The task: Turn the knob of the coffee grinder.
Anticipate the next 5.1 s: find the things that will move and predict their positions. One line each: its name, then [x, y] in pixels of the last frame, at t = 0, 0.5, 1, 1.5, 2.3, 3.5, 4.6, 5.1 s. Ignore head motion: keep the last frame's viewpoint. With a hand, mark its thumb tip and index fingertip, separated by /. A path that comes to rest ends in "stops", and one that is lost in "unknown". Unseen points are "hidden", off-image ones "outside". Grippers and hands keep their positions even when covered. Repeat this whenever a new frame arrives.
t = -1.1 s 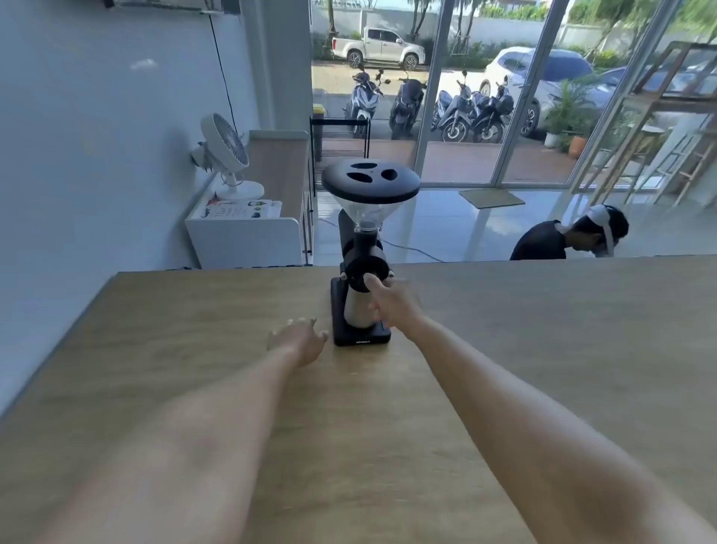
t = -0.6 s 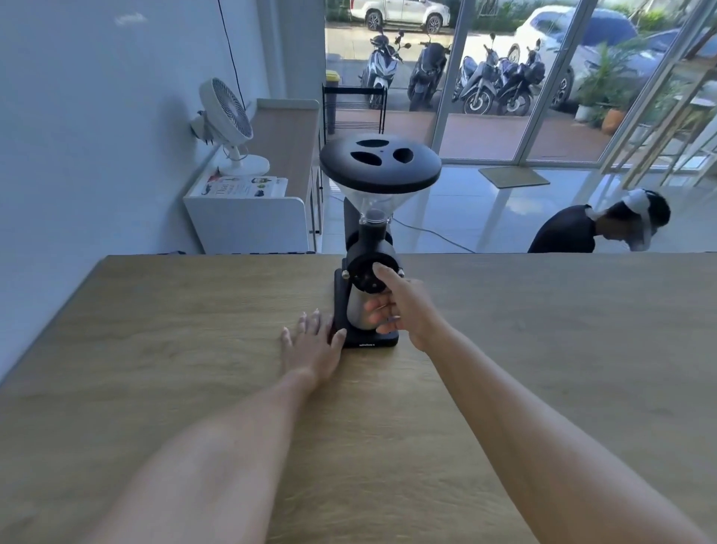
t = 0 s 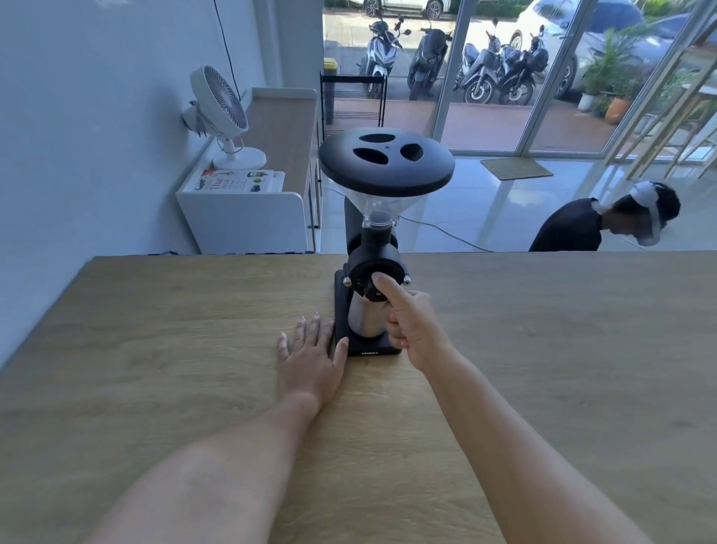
right hand: [373, 277]/[385, 298] [372, 275]/[389, 304] [369, 278]/[380, 311] [369, 276]/[381, 303] [370, 278]/[375, 300] [374, 281]/[365, 298] stops

